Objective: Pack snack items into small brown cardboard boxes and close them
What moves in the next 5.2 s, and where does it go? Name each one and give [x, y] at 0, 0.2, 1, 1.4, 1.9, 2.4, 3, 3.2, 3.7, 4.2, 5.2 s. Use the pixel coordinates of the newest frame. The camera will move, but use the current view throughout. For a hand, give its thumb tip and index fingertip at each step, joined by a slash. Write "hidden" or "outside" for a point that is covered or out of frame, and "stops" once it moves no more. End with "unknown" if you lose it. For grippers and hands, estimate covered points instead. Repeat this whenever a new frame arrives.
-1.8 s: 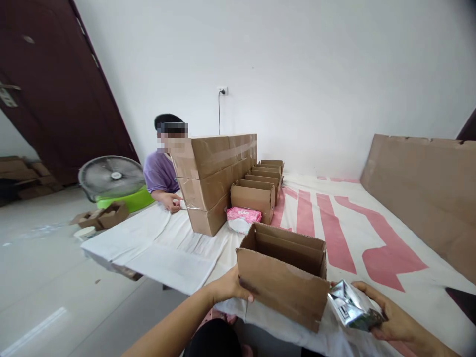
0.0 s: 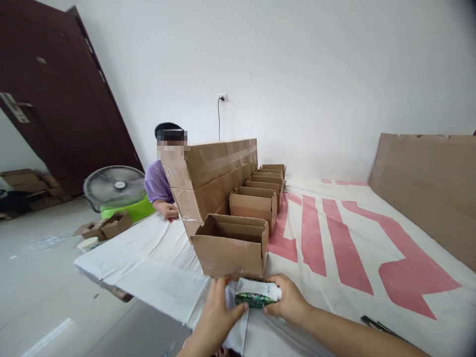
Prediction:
green and white drink carton: [257, 294] [252, 302] [232, 293] [236, 285] [242, 276] [244, 269] [248, 262] [250, 260] [249, 258] [249, 258] [249, 254]
open small brown cardboard box: [231, 248] [231, 248] [231, 248] [231, 248] [242, 236] [244, 231] [246, 228] [247, 227] [248, 227] [248, 224] [249, 220]
left hand: [237, 302]/[231, 278] [232, 321]/[243, 283] [214, 308]/[224, 278] [218, 297]/[227, 271] [225, 288]/[232, 264] [229, 279]/[235, 258] [235, 271]/[239, 252] [237, 270]/[239, 251] [238, 267]/[240, 248] [238, 267]/[240, 247] [238, 262]/[240, 241]
right hand: [264, 314]/[264, 285] [256, 323]/[257, 289] [266, 228]/[276, 205] [269, 225]/[275, 203] [269, 221]/[275, 201] [271, 218]/[276, 199] [271, 214]/[275, 197] [271, 213]/[276, 197] [273, 215]/[275, 204] [273, 242]/[270, 215] [266, 242]/[274, 214]

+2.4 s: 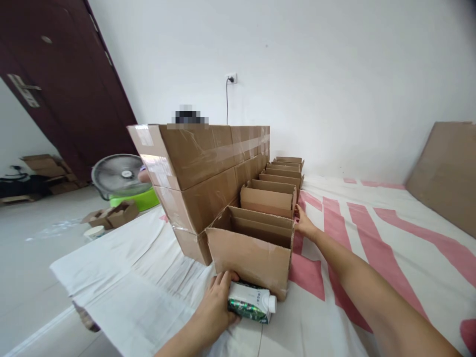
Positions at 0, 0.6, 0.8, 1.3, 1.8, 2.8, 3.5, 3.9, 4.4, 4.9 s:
green and white drink carton: [250, 302] [256, 290] [258, 288] [257, 284] [257, 284] [257, 278] [241, 274] [241, 274] [242, 274] [249, 271]
open small brown cardboard box: [251, 248] [255, 242] [255, 240] [256, 238] [258, 238] [259, 233] [250, 235] [255, 235] stops
left hand: [229, 317]/[238, 284] [238, 304]/[243, 275] [240, 302]/[244, 272] [242, 295]/[245, 268] [242, 295]/[246, 266] [242, 288]/[246, 259] [227, 283]/[232, 255] [228, 282]/[231, 256] [227, 283]/[233, 255] [235, 281]/[237, 251]
right hand: [286, 227]/[292, 202] [286, 223]/[291, 200] [286, 221]/[292, 199] [289, 224]/[291, 209] [292, 267]/[287, 226] [283, 270]/[292, 224] [285, 254]/[285, 226] [285, 219]/[301, 199] [284, 219]/[298, 194] [286, 215]/[297, 195]

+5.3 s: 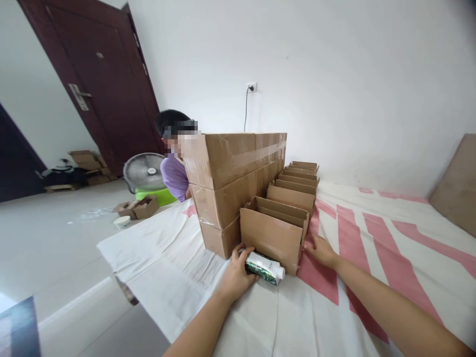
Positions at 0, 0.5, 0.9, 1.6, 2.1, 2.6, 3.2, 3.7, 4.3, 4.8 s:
right hand: [301, 245]/[305, 232] [311, 272]/[313, 257] unknown

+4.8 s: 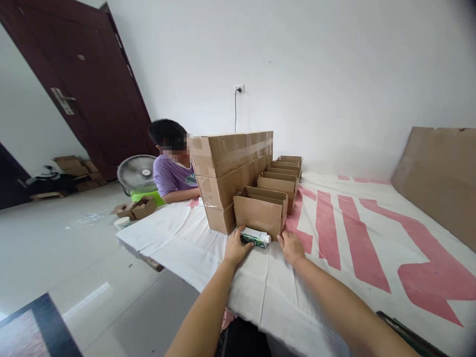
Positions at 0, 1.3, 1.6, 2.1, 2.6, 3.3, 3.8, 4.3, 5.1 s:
taped small brown cardboard box: hidden hidden hidden hidden hidden [183, 224] [183, 224] [183, 224] [205, 266]
left hand: [251, 243]/[245, 228] [250, 243]/[245, 228] [250, 243]/[246, 228] [250, 244]/[246, 228] [250, 243]/[246, 228] [250, 243]/[245, 228] [251, 244]/[243, 227] [215, 233]/[212, 217] [205, 281]/[214, 251]
right hand: [280, 235]/[281, 239] [278, 236]/[279, 238] [278, 236]/[279, 237] [278, 236]/[279, 237] [278, 239]/[279, 238] [278, 239]/[279, 238] [278, 239]/[279, 238] [278, 239]/[280, 240] [289, 267]/[284, 253]

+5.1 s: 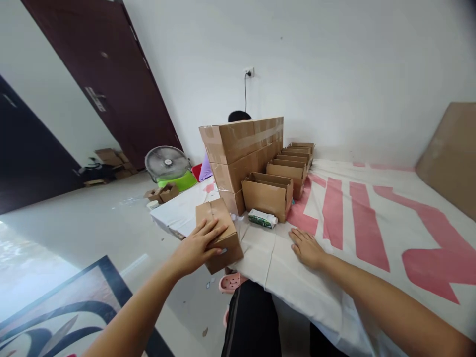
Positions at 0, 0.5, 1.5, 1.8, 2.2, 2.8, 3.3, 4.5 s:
taped small brown cardboard box: [219, 234] [311, 303] [317, 278] [315, 281] [316, 292] [316, 287] [317, 283] [310, 278]
green and black utility knife: hidden hidden [399, 284] [351, 248] [335, 241] [357, 234] [371, 237] [394, 293]
left hand: [219, 248]/[226, 225] [273, 332]/[305, 326] [285, 260]/[291, 261] stops
right hand: [293, 244]/[289, 233] [336, 290]/[329, 238] [396, 285]/[386, 271] [363, 251]/[345, 240] [311, 246]/[302, 245] [329, 249]/[328, 252] [341, 247]/[340, 253] [400, 294]/[380, 283]

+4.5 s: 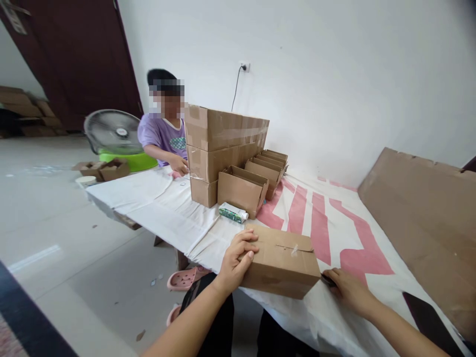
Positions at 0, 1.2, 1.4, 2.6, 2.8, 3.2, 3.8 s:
green and black utility knife: [331, 282] [348, 292] stops
right hand: [335, 282]/[323, 275] [344, 327]/[337, 321] [355, 344]/[350, 351] outside/[292, 348] outside outside [353, 343]/[346, 338]

